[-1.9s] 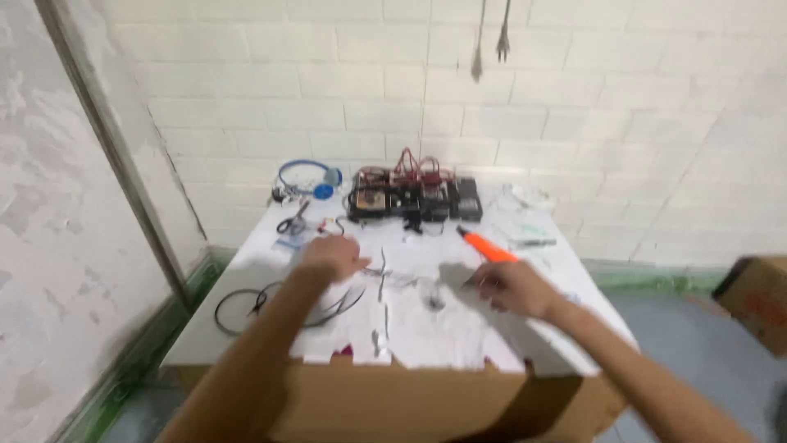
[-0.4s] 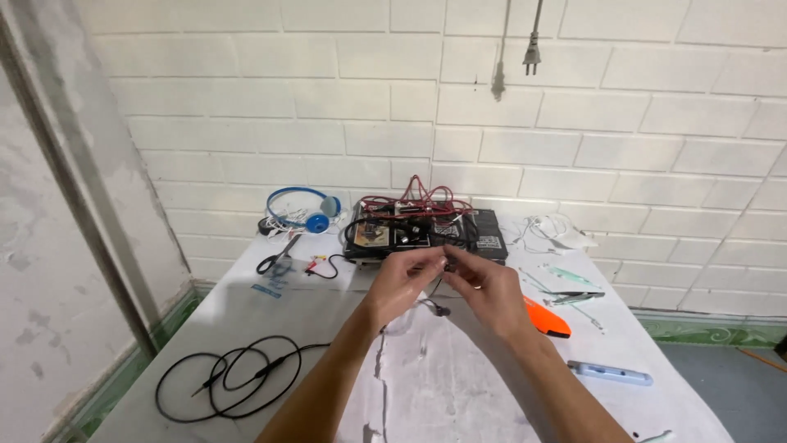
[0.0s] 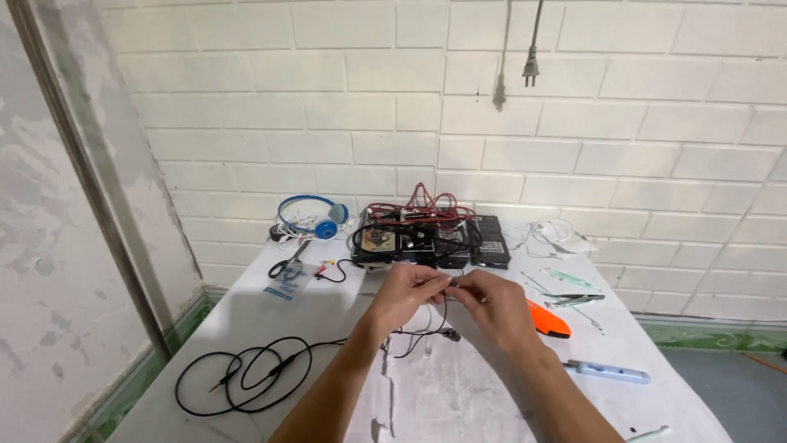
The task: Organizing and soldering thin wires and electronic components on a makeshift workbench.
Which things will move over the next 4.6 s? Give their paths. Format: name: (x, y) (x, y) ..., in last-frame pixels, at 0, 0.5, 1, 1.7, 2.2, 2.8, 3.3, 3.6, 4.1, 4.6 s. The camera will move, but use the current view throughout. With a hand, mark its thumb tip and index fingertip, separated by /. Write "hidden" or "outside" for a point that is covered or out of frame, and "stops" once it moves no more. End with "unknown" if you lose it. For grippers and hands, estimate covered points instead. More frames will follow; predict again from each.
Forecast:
left hand: (447, 280)/(451, 278) (462, 289)/(458, 284) (454, 277)/(459, 274) (423, 260)/(433, 258) (416, 291)/(434, 288) (453, 290)/(456, 282) (451, 303)/(456, 305) (457, 281)/(457, 299) (462, 280)/(465, 289) (459, 284)/(463, 297)
right hand: (452, 289)/(452, 281) (456, 291)/(454, 288) (464, 275)/(460, 276) (456, 310)/(461, 317) (451, 339)/(450, 323) (460, 286)/(452, 286) (461, 293)/(461, 310) (463, 280)/(468, 296) (470, 272)/(474, 290) (475, 265)/(479, 292)

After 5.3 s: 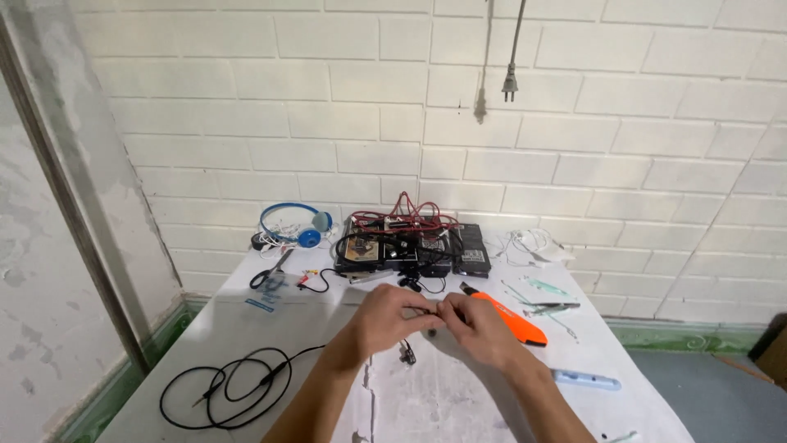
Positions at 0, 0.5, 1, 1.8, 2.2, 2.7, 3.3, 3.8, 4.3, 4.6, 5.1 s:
light blue pen-shaped tool: (583, 379) (583, 379) (583, 379) (583, 379) (583, 379) (583, 371) (452, 267) (455, 280) (450, 281) (446, 282) (440, 284)
small dark earbud tip: (432, 332) (432, 332) (432, 332) (433, 297) (422, 287) (409, 275) (394, 260) (406, 270) (405, 274) stops
small dark earbud tip: hidden (417, 283) (380, 310) stops
left hand: (442, 325)/(445, 311) (414, 297)/(418, 283) (416, 287)/(417, 278) (434, 306)/(438, 294) (419, 295)/(429, 285) (390, 258)/(398, 254) (386, 266)/(394, 253) (397, 272)/(407, 264) (398, 275)/(408, 265) (397, 275)/(407, 267) (396, 276)/(397, 267)
right hand: (440, 306)/(451, 327) (454, 305)/(460, 314) (444, 320)/(434, 305) (434, 312)/(428, 302) (473, 294)/(456, 269) (586, 381)/(575, 372) (450, 269)/(453, 262) (452, 275)/(454, 270) (446, 277)/(447, 272) (442, 279)/(443, 273) (436, 275)/(438, 292)

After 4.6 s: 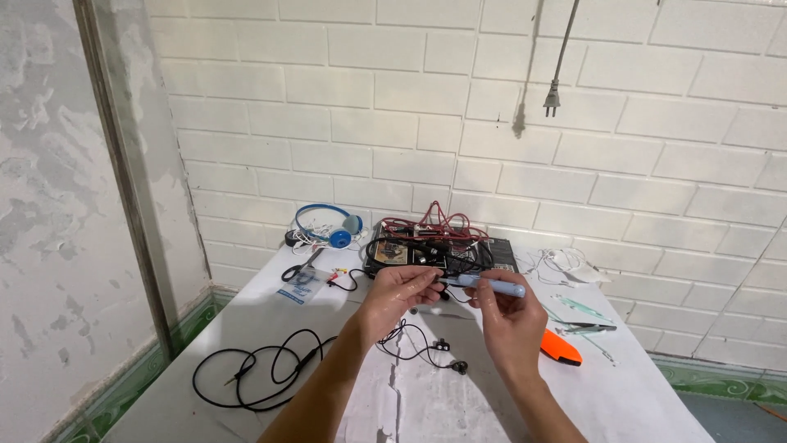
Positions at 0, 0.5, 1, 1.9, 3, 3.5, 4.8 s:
light blue pen-shaped tool: (487, 284) (479, 287) (478, 281) (469, 282) (477, 281) (476, 286) (495, 280)
left hand: (433, 277)/(442, 271) (431, 278)/(432, 270) (434, 278)/(434, 272) (426, 270)/(425, 265) (435, 278)/(435, 276) (434, 280)/(434, 270) (446, 287)/(449, 277)
right hand: (481, 282)/(482, 277) (474, 279)/(475, 296) (468, 284)/(491, 265) (469, 285)/(478, 280) (479, 276)/(482, 272) (467, 283)/(466, 277) (471, 283)/(476, 273)

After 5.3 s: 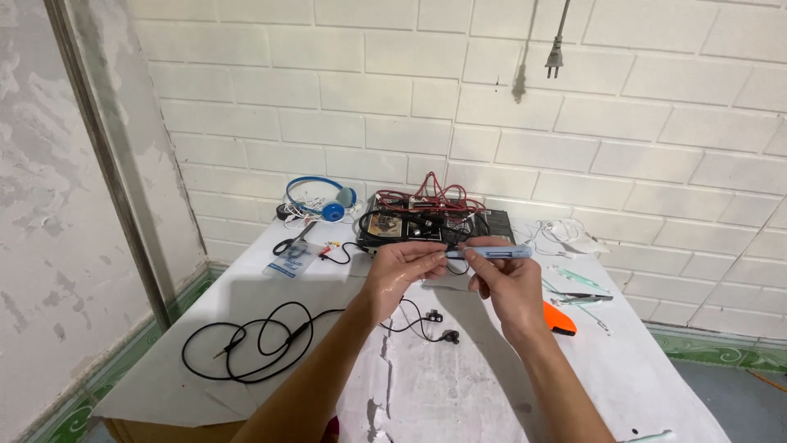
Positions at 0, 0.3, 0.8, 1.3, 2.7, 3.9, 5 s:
light blue pen-shaped tool: (492, 252) (515, 244) (498, 249) (489, 255) (482, 256) (507, 255) (483, 250)
small dark earbud tip: (445, 253) (436, 243) (437, 250) (439, 253) (435, 249) (431, 301) (431, 301)
small dark earbud tip: (408, 282) (408, 282) (408, 282) (408, 282) (408, 282) hidden (434, 252)
left hand: (442, 256)/(444, 245) (428, 242)/(435, 239) (432, 244)/(442, 248) (436, 248)/(443, 256) (430, 246)/(432, 241) (413, 287)/(412, 275) (425, 248)/(432, 243)
right hand: (464, 253)/(469, 242) (495, 238)/(496, 246) (474, 248)/(475, 244) (465, 259)/(467, 248) (464, 251)/(460, 258) (498, 248)/(495, 256) (472, 251)/(479, 242)

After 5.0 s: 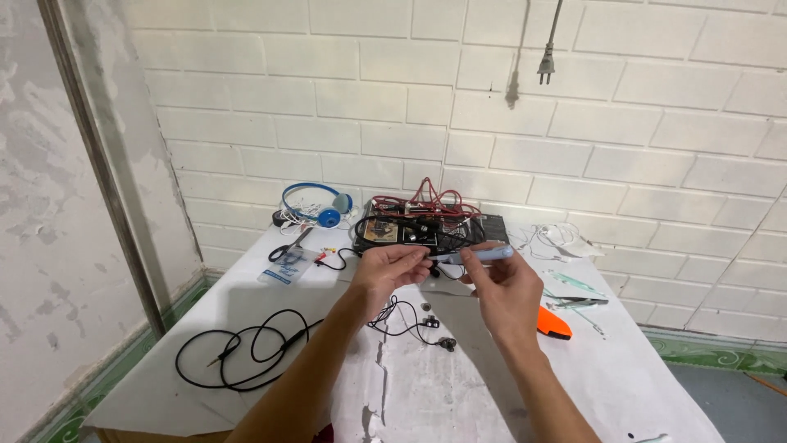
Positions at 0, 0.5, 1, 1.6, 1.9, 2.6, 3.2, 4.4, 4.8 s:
light blue pen-shaped tool: (476, 255) (474, 255) (468, 258) (460, 256) (459, 260) (464, 264) (466, 254) (478, 268) (462, 272)
small dark earbud tip: (428, 257) (428, 258) (425, 255) (417, 247) (418, 249) (423, 254) (425, 255) (413, 298) (413, 298)
left hand: (419, 253)/(426, 249) (422, 256)/(427, 252) (419, 254)/(421, 251) (414, 247)/(416, 244) (415, 249)/(416, 243) (420, 253)/(421, 247) (423, 255)/(423, 248) (420, 280)/(424, 271) (421, 287)/(429, 300)
right hand: (465, 256)/(472, 247) (463, 257)/(471, 248) (453, 261)/(460, 258) (455, 266)/(464, 247) (462, 255)/(467, 285) (469, 246)/(469, 280) (467, 251)/(469, 259) (473, 264)/(491, 248) (463, 270)/(477, 249)

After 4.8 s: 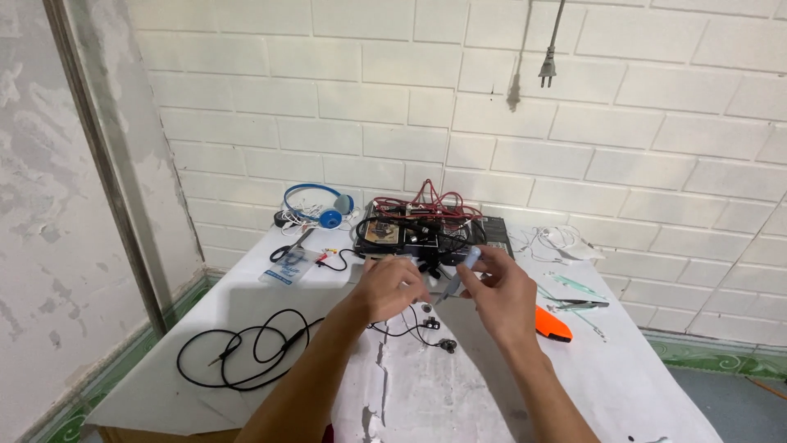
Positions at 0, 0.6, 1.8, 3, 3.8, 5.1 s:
light blue pen-shaped tool: (460, 272) (442, 278) (473, 260) (460, 268) (438, 276) (459, 264)
left hand: (419, 286)/(427, 300) (408, 271)/(424, 278) (432, 279)/(429, 239) (412, 286)/(415, 281) (407, 290)/(417, 295) (418, 259)/(418, 251)
right hand: (461, 270)/(475, 249) (441, 281)/(449, 258) (482, 256)/(486, 261) (458, 267)/(467, 261) (435, 284)/(440, 269) (472, 254)/(470, 266)

